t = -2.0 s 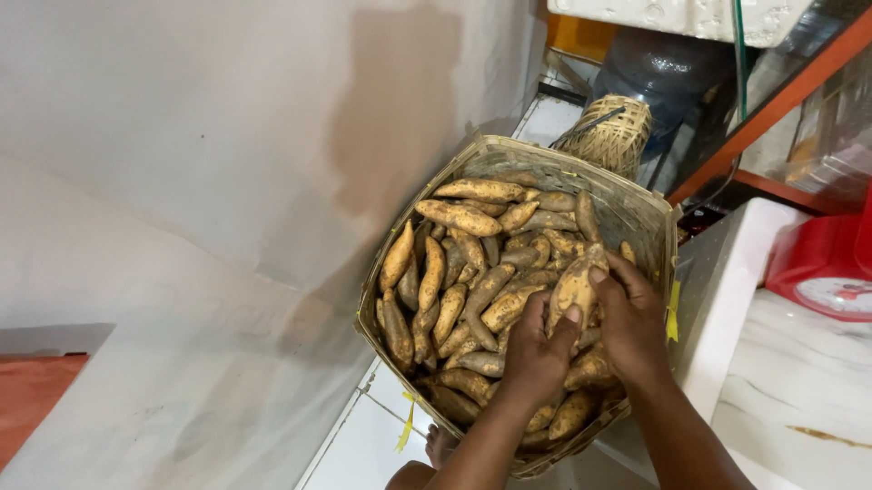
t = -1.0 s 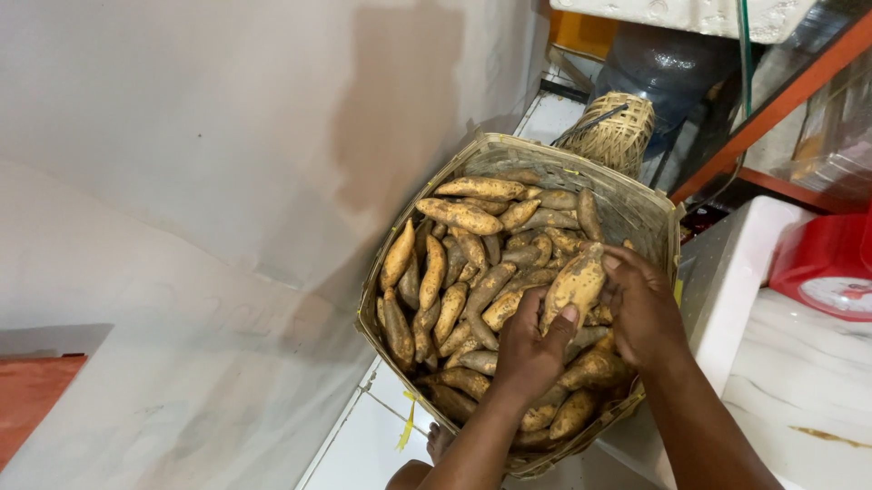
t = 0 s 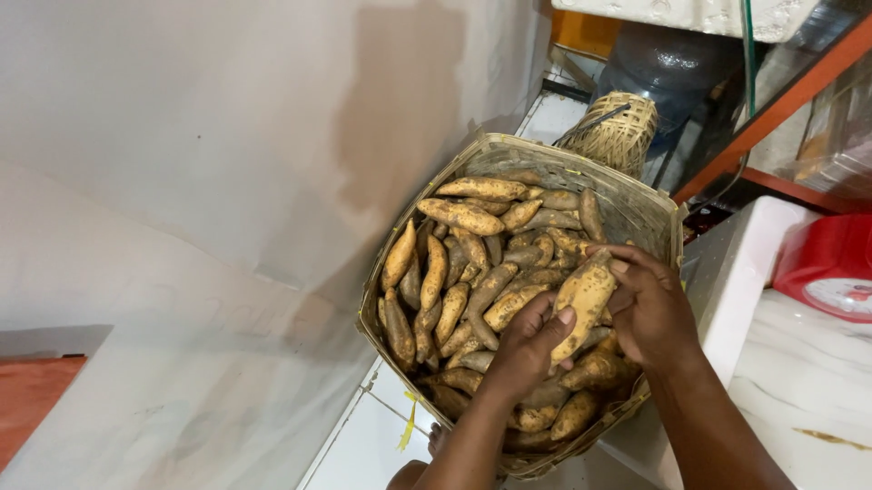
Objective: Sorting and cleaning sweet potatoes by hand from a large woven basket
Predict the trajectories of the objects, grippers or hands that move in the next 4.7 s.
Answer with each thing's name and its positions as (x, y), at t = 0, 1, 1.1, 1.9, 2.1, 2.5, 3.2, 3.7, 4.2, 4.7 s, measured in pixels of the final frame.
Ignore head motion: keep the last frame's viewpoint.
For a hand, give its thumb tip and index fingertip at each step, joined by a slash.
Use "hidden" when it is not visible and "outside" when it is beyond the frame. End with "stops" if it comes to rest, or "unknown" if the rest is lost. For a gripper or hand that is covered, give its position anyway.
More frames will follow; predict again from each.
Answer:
large pale yellow sweet potato with dark spots: (580, 305) (576, 299) (567, 296) (560, 296) (578, 320) (557, 304) (557, 310) (565, 319) (571, 323) (549, 311)
left hand: (567, 309)/(579, 307) (548, 295)/(568, 290) (544, 296)/(561, 289) (534, 290)/(559, 282) (553, 300)/(574, 294) (528, 291)/(554, 291) (539, 294)/(555, 307) (562, 303)/(557, 300) (562, 305)/(556, 301) (526, 297)/(551, 286)
right hand: (615, 270)/(603, 249) (579, 273)/(589, 263) (558, 290)/(582, 266) (549, 301)/(541, 272) (592, 252)/(551, 254) (560, 295)/(550, 274) (562, 314)/(549, 277) (587, 252)/(541, 266) (582, 262)/(543, 280) (564, 293)/(560, 265)

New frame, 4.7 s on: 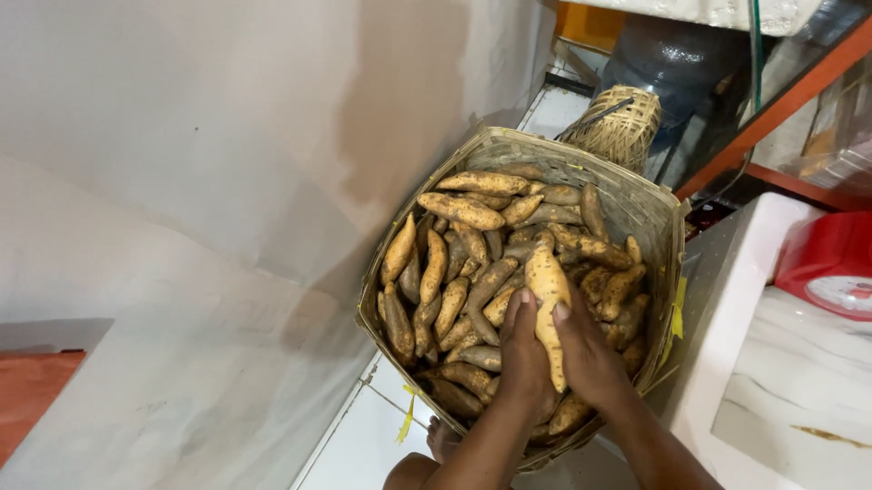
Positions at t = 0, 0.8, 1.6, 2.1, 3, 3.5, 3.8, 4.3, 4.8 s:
large pale yellow sweet potato with dark spots: (549, 309) (573, 334) (558, 316) (537, 310) (549, 317) (547, 309) (532, 344) (530, 349) (545, 315)
left hand: (526, 295)/(551, 284) (552, 301)/(573, 303) (533, 291)/(557, 304) (507, 287)/(529, 277) (575, 300)/(523, 281) (563, 294)/(555, 287) (510, 274)/(519, 290) (528, 284)/(520, 280) (567, 297)/(536, 277)
right hand: (564, 291)/(560, 263) (582, 261)/(543, 259) (558, 286)/(562, 285) (547, 323)/(544, 303) (586, 319)/(579, 311) (569, 339)/(560, 327) (543, 375)/(545, 363) (537, 388)/(556, 355) (557, 362)/(570, 333)

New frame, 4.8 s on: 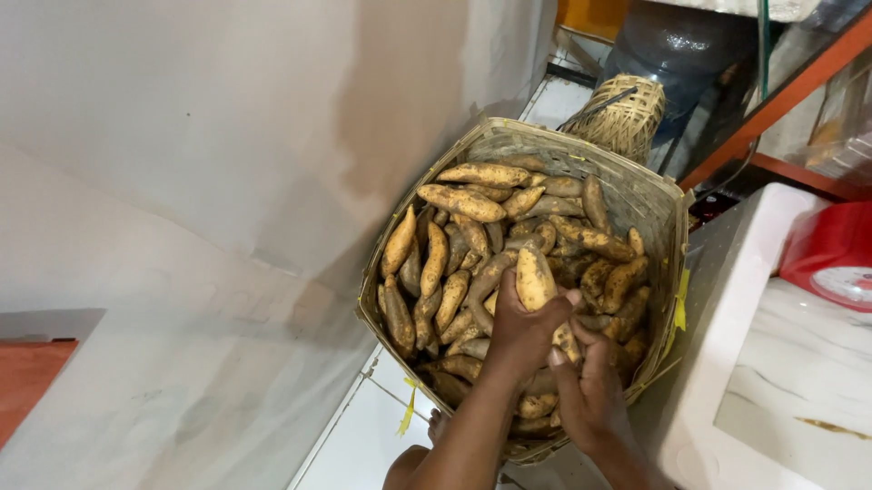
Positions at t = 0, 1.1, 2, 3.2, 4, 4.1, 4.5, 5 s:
large pale yellow sweet potato with dark spots: (546, 305) (550, 294) (541, 302) (546, 302) (556, 292) (545, 291) (538, 325) (540, 319)
left hand: (570, 287)/(538, 267) (575, 288)/(536, 273) (572, 291)/(547, 274) (547, 273)/(557, 283) (574, 288)/(554, 269) (574, 289)/(544, 270) (524, 259)/(534, 271) (550, 278)/(547, 271)
right hand: (557, 352)/(571, 323) (563, 349)/(578, 322) (554, 358)/(572, 326) (562, 352)/(560, 333) (568, 348)/(580, 322) (563, 348)/(573, 324) (559, 362)/(569, 333) (572, 360)/(564, 347)

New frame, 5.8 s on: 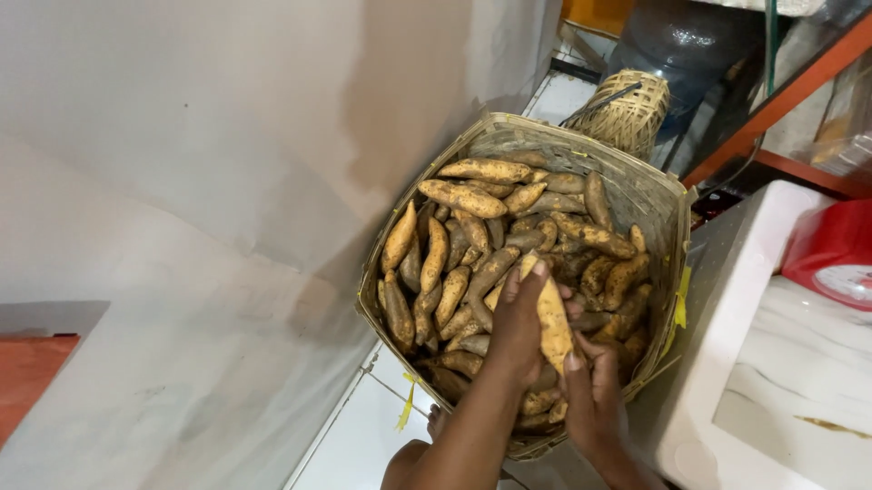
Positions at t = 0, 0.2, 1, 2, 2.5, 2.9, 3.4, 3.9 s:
large pale yellow sweet potato with dark spots: (550, 314) (560, 292) (555, 316) (562, 331) (560, 295) (555, 337) (558, 342) (568, 293)
left hand: (538, 263)/(556, 266) (570, 275)/(571, 276) (542, 269)/(559, 277) (572, 286)/(569, 277) (590, 289)/(530, 281) (545, 264)/(555, 278) (564, 273)/(559, 276) (601, 296)/(554, 263)
right hand: (570, 357)/(571, 338) (583, 335)/(577, 318) (558, 371)/(574, 345) (597, 355)/(567, 349) (586, 342)/(571, 334) (584, 357)/(556, 370) (593, 354)/(553, 370) (598, 331)/(576, 335)

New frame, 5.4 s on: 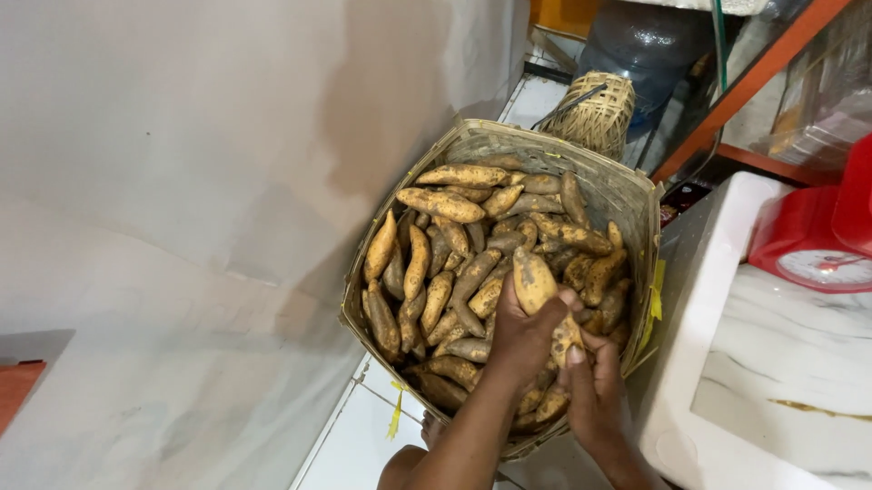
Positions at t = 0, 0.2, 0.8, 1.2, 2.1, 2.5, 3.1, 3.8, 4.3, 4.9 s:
large pale yellow sweet potato with dark spots: (548, 305) (550, 311) (551, 305) (543, 316) (539, 308) (535, 330) (537, 349) (547, 298) (567, 335) (569, 347)
left hand: (559, 294)/(523, 276) (582, 313)/(548, 274) (578, 305)/(533, 285) (548, 282)/(549, 280) (552, 285)/(536, 277) (548, 282)/(533, 279) (528, 276)/(533, 280) (545, 287)/(543, 275) (541, 293)/(562, 281) (552, 299)/(574, 270)
right hand: (569, 357)/(572, 340) (587, 341)/(564, 337) (592, 332)/(559, 341) (578, 348)/(561, 365) (564, 360)/(564, 342) (561, 372)/(548, 373) (569, 373)/(545, 387) (575, 342)/(577, 351) (567, 260)/(556, 259) (576, 257)/(555, 274)

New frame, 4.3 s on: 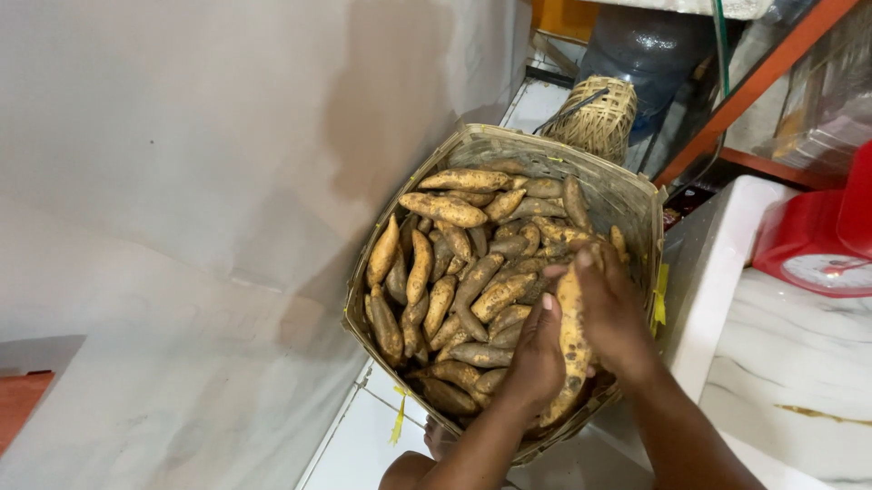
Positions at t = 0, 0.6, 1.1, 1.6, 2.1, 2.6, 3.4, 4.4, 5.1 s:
large pale yellow sweet potato with dark spots: (572, 338) (574, 350) (553, 308) (545, 283) (582, 303) (574, 309) (551, 295) (524, 297) (552, 318)
left hand: (545, 296)/(567, 283) (557, 303)/(579, 273) (525, 291)/(544, 279) (487, 278)/(500, 263) (565, 309)/(586, 307) (543, 290)/(579, 331) (522, 291)/(547, 318) (505, 314)/(529, 321) (528, 320)/(541, 299)
right hand: (571, 262)/(560, 261) (580, 260)/(559, 277) (558, 317)/(555, 275) (586, 326)/(586, 301) (618, 260)/(601, 243) (562, 263)/(554, 286) (569, 310)/(557, 293) (527, 312)/(531, 284) (547, 281)/(525, 307)

